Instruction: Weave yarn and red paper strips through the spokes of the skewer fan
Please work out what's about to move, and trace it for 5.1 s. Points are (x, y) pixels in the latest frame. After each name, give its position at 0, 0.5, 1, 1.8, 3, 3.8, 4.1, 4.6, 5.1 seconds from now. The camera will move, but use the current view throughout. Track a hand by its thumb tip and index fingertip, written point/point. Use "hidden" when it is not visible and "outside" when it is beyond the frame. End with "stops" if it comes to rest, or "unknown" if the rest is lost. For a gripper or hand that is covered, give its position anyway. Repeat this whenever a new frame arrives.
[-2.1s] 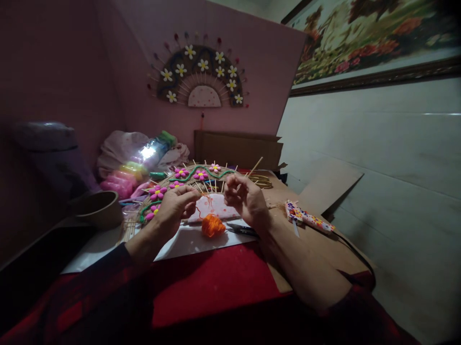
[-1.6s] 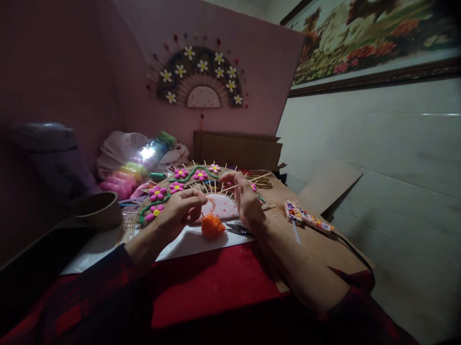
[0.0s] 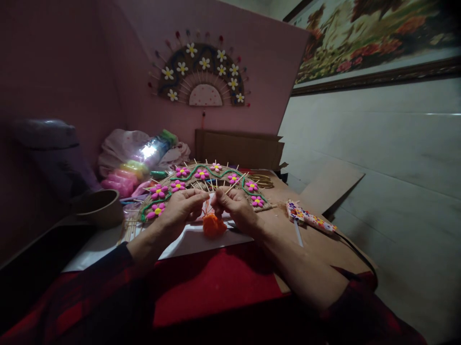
wooden skewer: (231, 188) (235, 186) (233, 187) (232, 188) (233, 187) (229, 189) (225, 195) (242, 181) (232, 188)
left hand: (212, 195)/(205, 204) (205, 192)/(193, 201) (206, 193)/(195, 201) (209, 195)/(197, 204) (208, 194)/(197, 202) (210, 195)/(201, 203) (208, 194)/(200, 203) (205, 191)/(194, 200) (209, 194)/(197, 203)
right hand: (217, 188)/(212, 204) (222, 186)/(220, 199) (217, 190)/(214, 201) (219, 186)/(213, 197) (223, 184)/(217, 192) (219, 187)/(212, 196) (213, 198)/(208, 210) (232, 179)/(231, 187) (218, 188)/(217, 194)

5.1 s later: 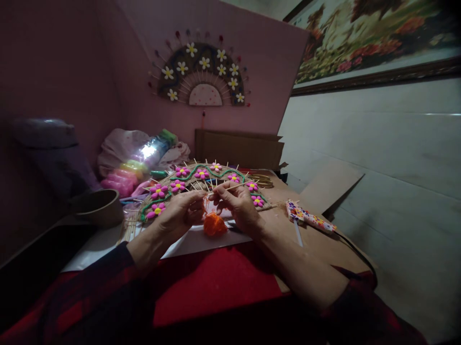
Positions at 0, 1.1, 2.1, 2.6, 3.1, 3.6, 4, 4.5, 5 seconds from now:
wooden skewer: (232, 188) (231, 187) (238, 184) (234, 186) (228, 190) (232, 185) (230, 188) (228, 190) (222, 196)
left hand: (208, 193)/(196, 202) (211, 194)/(202, 205) (206, 193)/(194, 200) (207, 193)/(197, 201) (209, 193)/(203, 203) (207, 193)/(197, 201) (208, 195)/(206, 200) stops
right hand: (218, 188)/(216, 193) (215, 190)/(215, 197) (225, 184)/(223, 190) (218, 189)/(216, 195) (213, 194)/(211, 200) (221, 188)/(217, 198) (213, 191)/(211, 198) (212, 192)/(210, 199) (208, 202)/(206, 208)

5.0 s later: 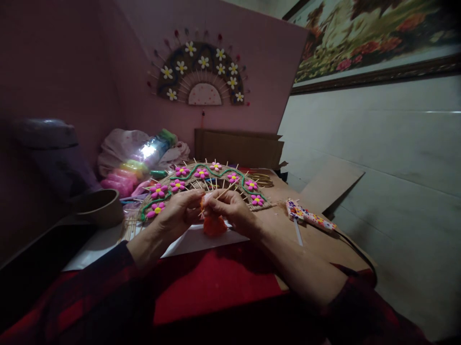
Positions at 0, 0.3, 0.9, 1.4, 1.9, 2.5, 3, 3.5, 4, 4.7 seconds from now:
wooden skewer: (222, 196) (228, 185) (232, 185) (228, 188) (226, 191) (226, 193) (237, 185) (233, 187) stops
left hand: (208, 194)/(202, 201) (206, 190)/(197, 198) (205, 191)/(197, 197) (209, 193)/(208, 198) (209, 194)/(207, 200) (205, 193)/(195, 202) (200, 190)/(186, 197) (204, 190)/(193, 199) (207, 191)/(197, 201) (208, 193)/(198, 202)
right hand: (208, 201)/(206, 207) (220, 187)/(218, 198) (220, 185)/(216, 192) (212, 192)/(209, 199) (212, 195)/(209, 198) (215, 192)/(207, 201) (226, 182)/(220, 199) (218, 185)/(218, 193) (214, 189)/(214, 194) (216, 189)/(213, 195)

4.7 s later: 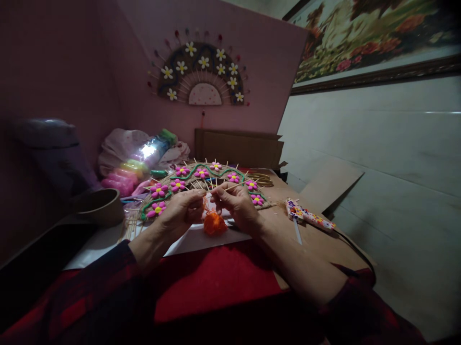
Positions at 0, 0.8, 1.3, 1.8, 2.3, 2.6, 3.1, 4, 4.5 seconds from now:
wooden skewer: (230, 188) (233, 187) (231, 186) (229, 185) (220, 195) (232, 183) (230, 185) (226, 179) (227, 190)
right hand: (216, 189)/(213, 195) (219, 186)/(218, 193) (218, 187)/(216, 195) (218, 187)/(216, 198) (208, 200)/(207, 209) (217, 188)/(213, 198) (216, 189)/(212, 198) (220, 184)/(214, 197) (203, 201)/(209, 204)

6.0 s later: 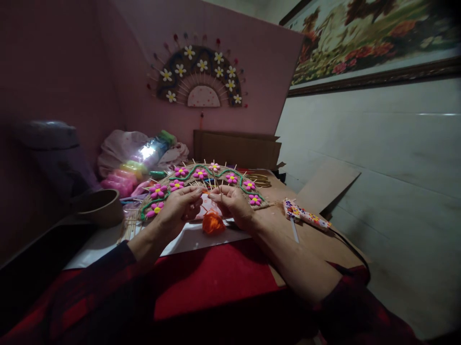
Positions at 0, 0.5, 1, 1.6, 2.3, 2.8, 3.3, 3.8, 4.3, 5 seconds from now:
orange yarn strand: (205, 192) (207, 192) (209, 190) (210, 190) (207, 194) (207, 193) (210, 194) (211, 194) (214, 192) (225, 204)
left hand: (205, 193)/(204, 196) (205, 195)/(204, 191) (206, 196)/(207, 187) (204, 197)/(204, 190) (212, 198)/(208, 190) (211, 194)/(206, 190) (211, 197)/(208, 197) (211, 198)/(207, 201) (211, 197)/(208, 201) (218, 206)/(219, 208)
right hand: (208, 194)/(212, 198) (213, 191)/(217, 195) (214, 189)/(219, 193) (215, 188)/(219, 191) (206, 198)/(208, 192) (208, 193)/(211, 194) (210, 190)/(214, 194) (214, 186)/(218, 191) (218, 181)/(223, 186) (236, 202)/(240, 205)

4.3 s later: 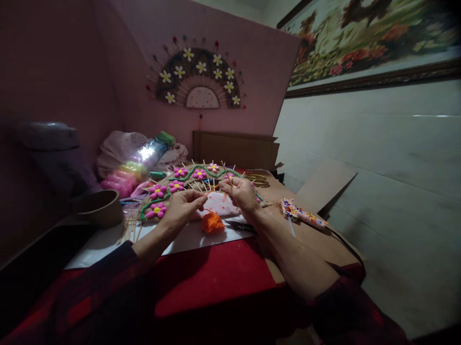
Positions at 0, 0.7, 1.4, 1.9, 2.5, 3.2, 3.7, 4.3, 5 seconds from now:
orange yarn strand: (213, 192) (224, 204) (217, 210) (215, 208) (213, 207) stops
blue-handled thread snips: (239, 226) (239, 226) (239, 226) (239, 226) (246, 227) (242, 230) (224, 227) stops
left hand: (211, 197)/(207, 201) (218, 206)/(218, 208) (212, 206)/(214, 209) stops
right hand: (217, 181)/(222, 186) (235, 202)/(239, 205) (264, 209)/(265, 216) (269, 193)/(271, 199) (250, 231)/(247, 225) (231, 219)/(230, 229) (217, 217)/(217, 225) stops

